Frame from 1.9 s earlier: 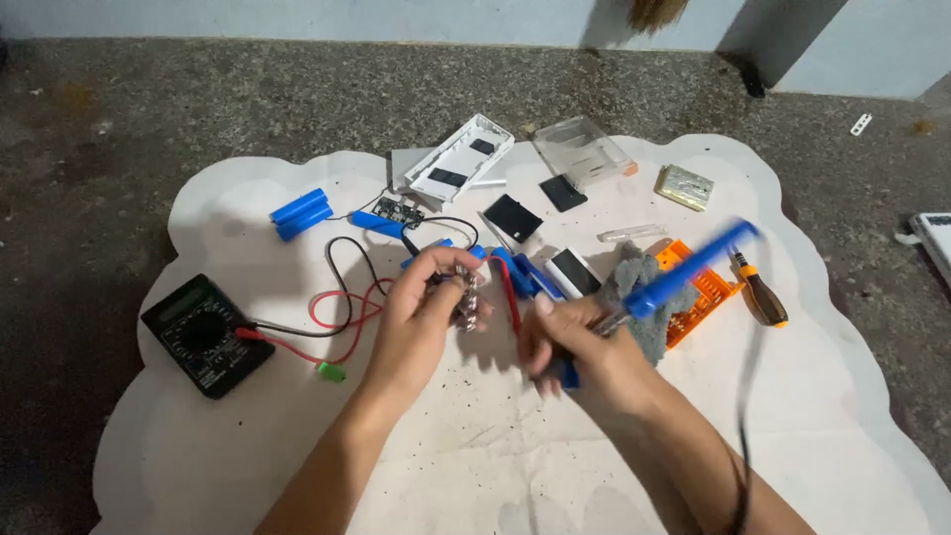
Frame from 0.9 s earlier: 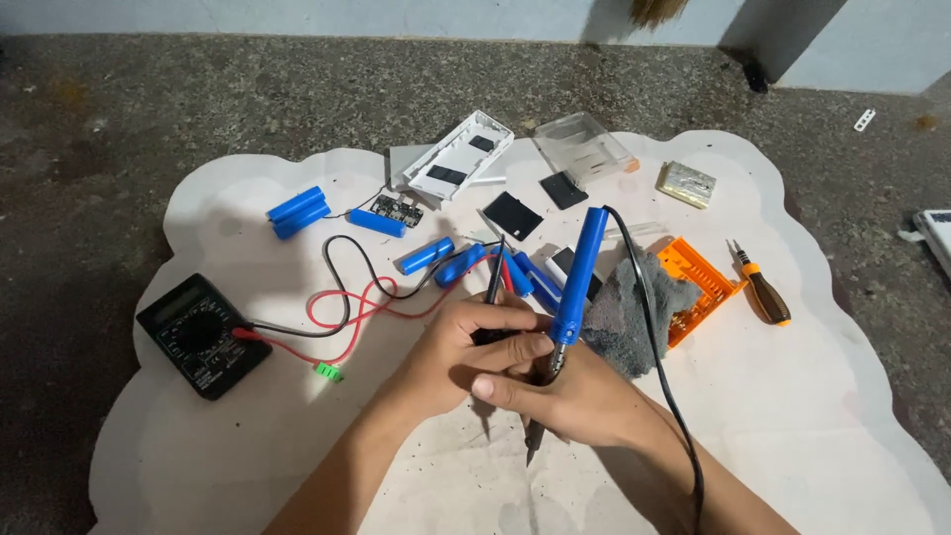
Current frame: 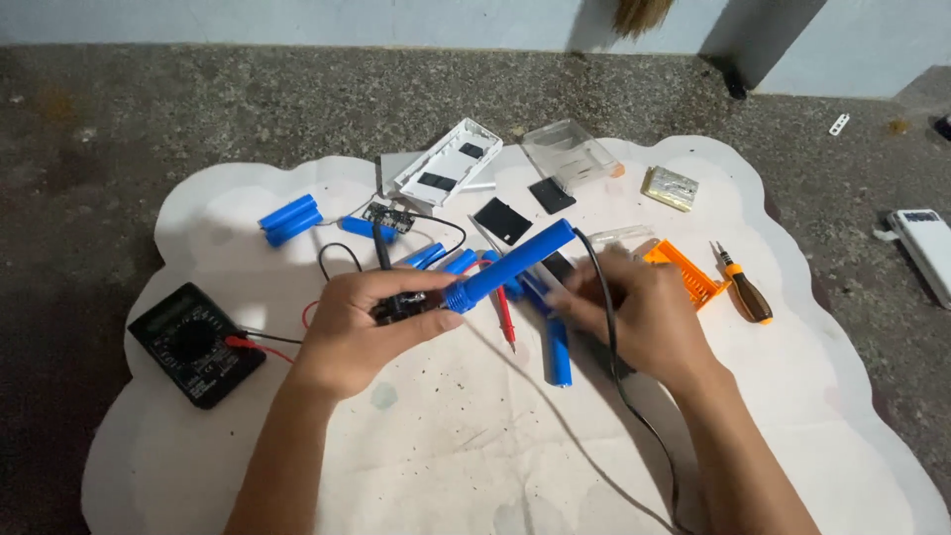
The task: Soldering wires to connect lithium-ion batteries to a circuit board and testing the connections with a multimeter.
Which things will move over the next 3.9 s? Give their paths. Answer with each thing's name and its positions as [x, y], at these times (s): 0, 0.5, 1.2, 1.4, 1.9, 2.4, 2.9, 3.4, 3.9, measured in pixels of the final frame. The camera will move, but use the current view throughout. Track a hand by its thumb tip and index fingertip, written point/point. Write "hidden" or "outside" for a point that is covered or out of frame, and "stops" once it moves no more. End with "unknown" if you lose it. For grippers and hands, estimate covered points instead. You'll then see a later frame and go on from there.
blue-handled soldering iron: [475, 288] [495, 287] [515, 270] [516, 270] [521, 274] [521, 277] [522, 279] [517, 272] [516, 272]
blue-handled screwdriver: [532, 291] [533, 292] [650, 312] [608, 326] [601, 330] [601, 336] [601, 340] [601, 331] [599, 331]
black multimeter probe: [383, 257] [415, 264] [441, 269] stops
left hand: [459, 326]/[456, 279] [484, 319]/[481, 278] [494, 288]/[506, 271] [498, 287]/[503, 272] [507, 287]/[516, 272] [513, 294]/[513, 273] [514, 298]/[516, 278] [512, 291]/[509, 278] [512, 287]/[504, 275]
right hand: [547, 302]/[567, 292] [523, 302]/[534, 277] [655, 326]/[641, 318] [608, 331]/[587, 321] [606, 334]/[584, 335] [605, 341]/[587, 375] [600, 339]/[595, 391] [590, 338]/[582, 320] [586, 334]/[580, 319]

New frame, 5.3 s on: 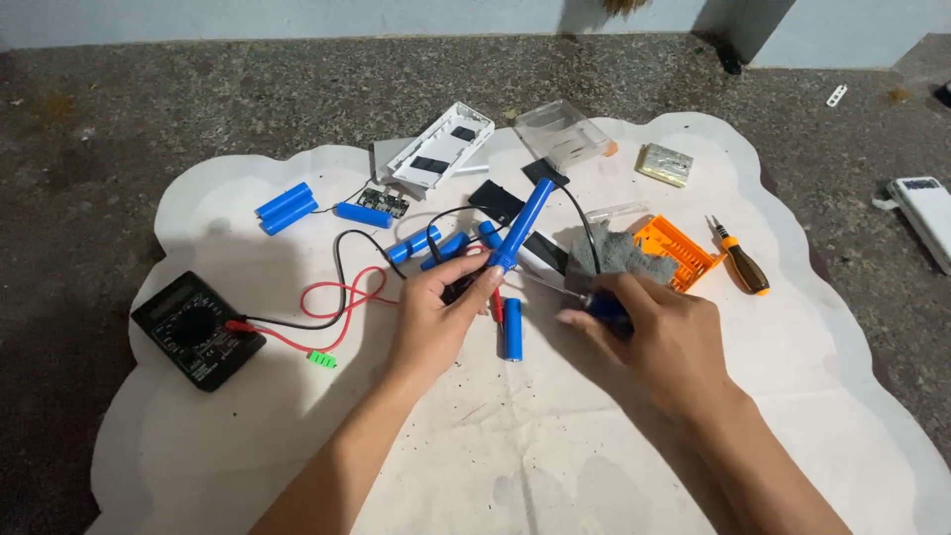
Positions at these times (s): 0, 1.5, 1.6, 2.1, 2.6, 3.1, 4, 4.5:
blue-handled soldering iron: [507, 251] [509, 246] [503, 244] [492, 231] [494, 231] [494, 235] [482, 239] [489, 244]
blue-handled screwdriver: [590, 302] [591, 311] [583, 305] [579, 274] [576, 283] [579, 279] [591, 305] [538, 368]
black multimeter probe: [437, 254] [438, 249] [432, 246] [426, 240] [426, 238] [425, 240] [415, 239] [417, 241]
left hand: [505, 266]/[500, 256] [502, 262]/[500, 250] [501, 261]/[497, 250] [485, 253]/[484, 243] [487, 250]/[488, 243] [488, 250]/[489, 242] [469, 257]/[476, 245] [475, 262]/[488, 253]
right hand: [569, 307]/[594, 286] [584, 318]/[589, 295] [573, 315]/[586, 290] [571, 286]/[575, 264] [568, 293]/[572, 271] [575, 285]/[578, 275] [571, 307]/[587, 298] [530, 378]/[527, 361]

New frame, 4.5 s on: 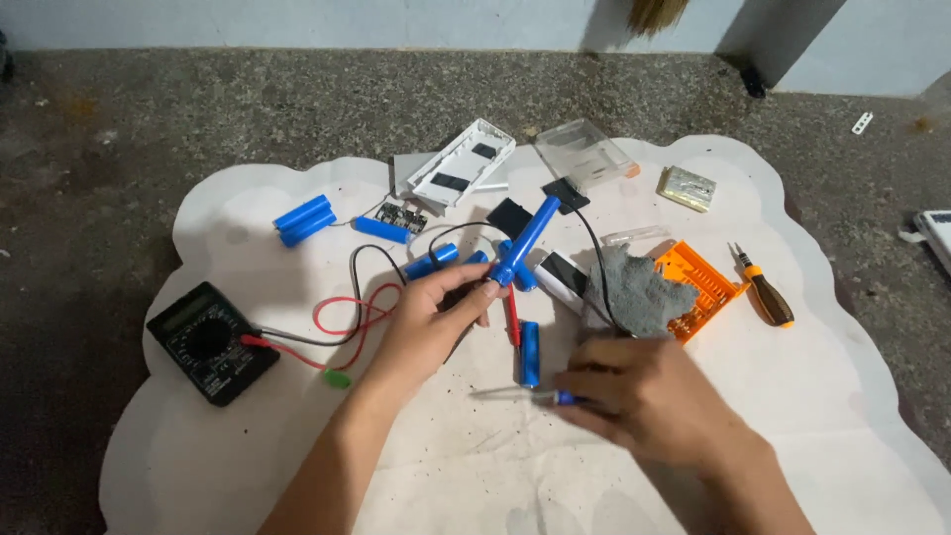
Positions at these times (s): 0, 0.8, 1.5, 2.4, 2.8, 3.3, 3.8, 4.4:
blue-handled soldering iron: [508, 266] [543, 286] [547, 285] [567, 287] [574, 286] [576, 287] [588, 295] [568, 302]
black multimeter probe: [435, 260] hidden hidden [495, 278] [498, 277] [497, 280] hidden hidden
left hand: [495, 284]/[506, 274] [517, 298]/[526, 309] [518, 301]/[533, 310] [533, 308]/[550, 316] [543, 310]/[555, 320] [542, 312]/[553, 326] [547, 322]/[572, 346] [538, 317]/[543, 352]
right hand: [549, 409]/[546, 390] [560, 250]/[531, 267] [574, 251]/[548, 264] [600, 242]/[575, 263] [611, 241]/[586, 262] [618, 238]/[589, 258] [631, 239]/[600, 252] [608, 239]/[575, 260]

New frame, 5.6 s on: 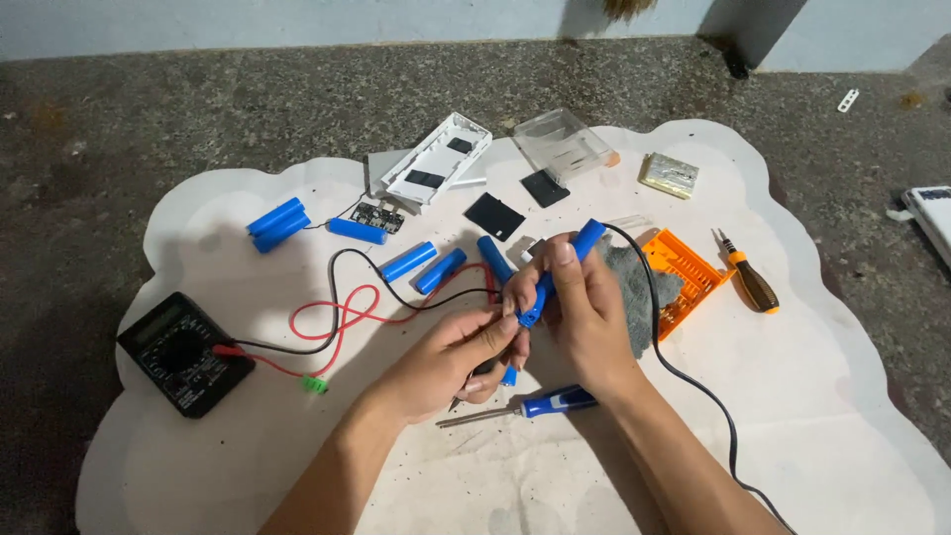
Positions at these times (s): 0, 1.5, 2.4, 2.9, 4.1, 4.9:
blue-handled soldering iron: [536, 303] [515, 246] [504, 244] [504, 245] [518, 252] [493, 257]
black multimeter probe: hidden [454, 274] [450, 273] [449, 271] [447, 266] [440, 255]
left hand: [512, 311]/[523, 348] [516, 321]/[502, 299] [508, 319]/[497, 305] [503, 316]/[490, 305] [497, 308]/[503, 303] [477, 276]/[488, 270]
right hand: [564, 243]/[541, 260] [555, 171]/[493, 204] [532, 169]/[486, 211] [533, 175]/[487, 216] [560, 193]/[517, 182] [504, 327]/[497, 316]

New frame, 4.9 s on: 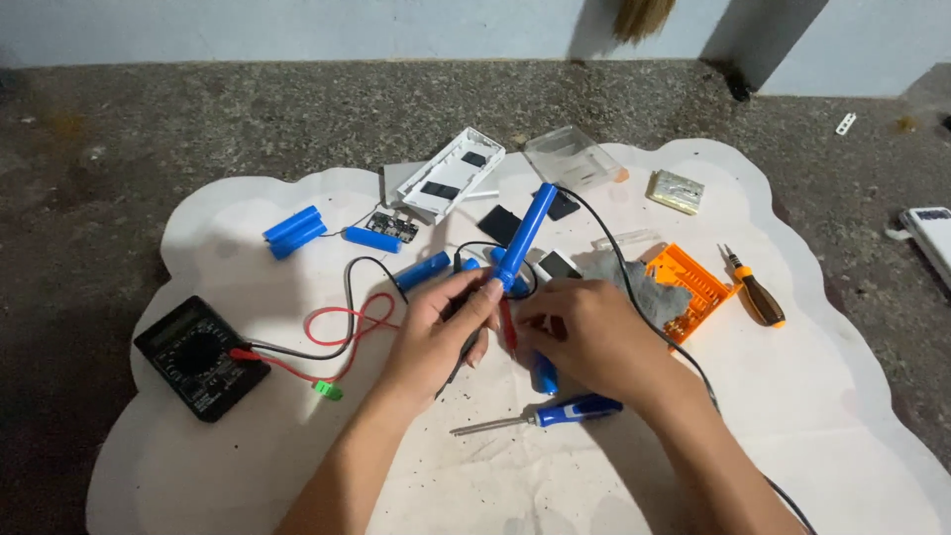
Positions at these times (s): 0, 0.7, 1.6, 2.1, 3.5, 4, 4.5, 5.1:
blue-handled soldering iron: [510, 267] [515, 272] [520, 273] [520, 273] [519, 288] [523, 300] stops
blue-handled screwdriver: [539, 416] [539, 416] [539, 416] [539, 416] [540, 417] [637, 384] [625, 366] [621, 362]
left hand: [494, 285]/[504, 280] [495, 282]/[504, 302] [501, 283]/[508, 311] [500, 283]/[510, 312] [498, 290]/[532, 303] [507, 296]/[530, 309] [513, 306]/[531, 315] [512, 306]/[538, 313]
right hand: [519, 336]/[512, 325] [541, 300]/[533, 287] [539, 286]/[523, 278] [537, 292]/[526, 289] [533, 458]/[538, 415] [649, 403]/[638, 370] [641, 382]/[625, 350] [638, 374]/[619, 352]

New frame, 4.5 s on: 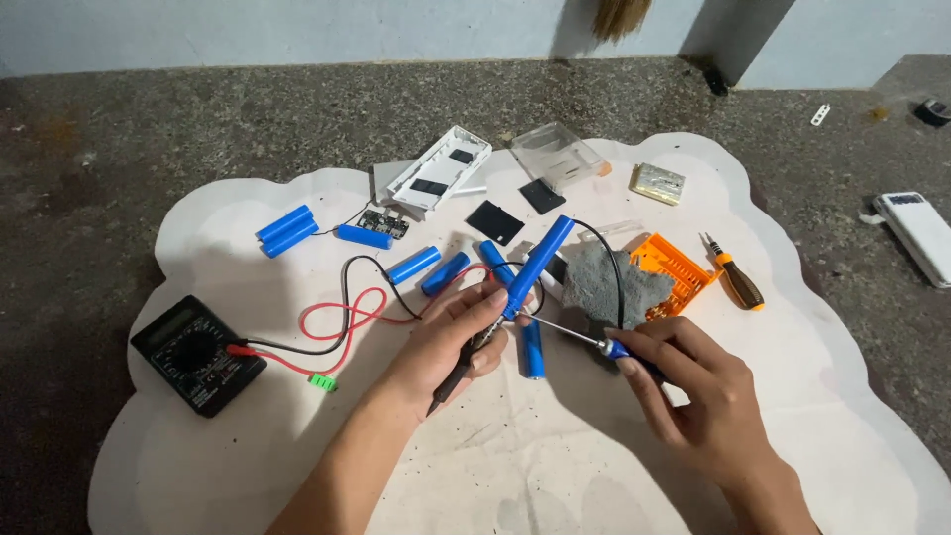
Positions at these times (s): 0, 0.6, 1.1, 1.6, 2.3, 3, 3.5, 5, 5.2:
blue-handled soldering iron: [517, 297] [518, 294] [513, 277] [506, 274] [504, 273] [482, 250] [484, 251] [490, 256] [490, 259]
blue-handled screwdriver: [612, 348] [609, 345] [604, 341] [595, 337] [586, 336] [565, 301] [567, 306] [568, 306] [552, 315]
black multimeter probe: hidden hidden hidden [449, 261] [447, 259] [427, 248] [426, 247] [431, 254] [431, 253]
left hand: [503, 295]/[522, 303] [503, 295]/[528, 302] [504, 292]/[505, 297] [498, 288]/[498, 288] [499, 286]/[500, 288] [473, 265]/[478, 264] [478, 266]/[482, 273] [478, 267]/[490, 278] [477, 268]/[489, 279]
right hand: [628, 362]/[613, 333] [626, 356]/[607, 336] [616, 357]/[614, 332] [593, 346]/[593, 330] [580, 339]/[579, 344] [557, 283]/[563, 319] [550, 320]/[568, 306] [551, 318]/[563, 328] [550, 311]/[565, 353]

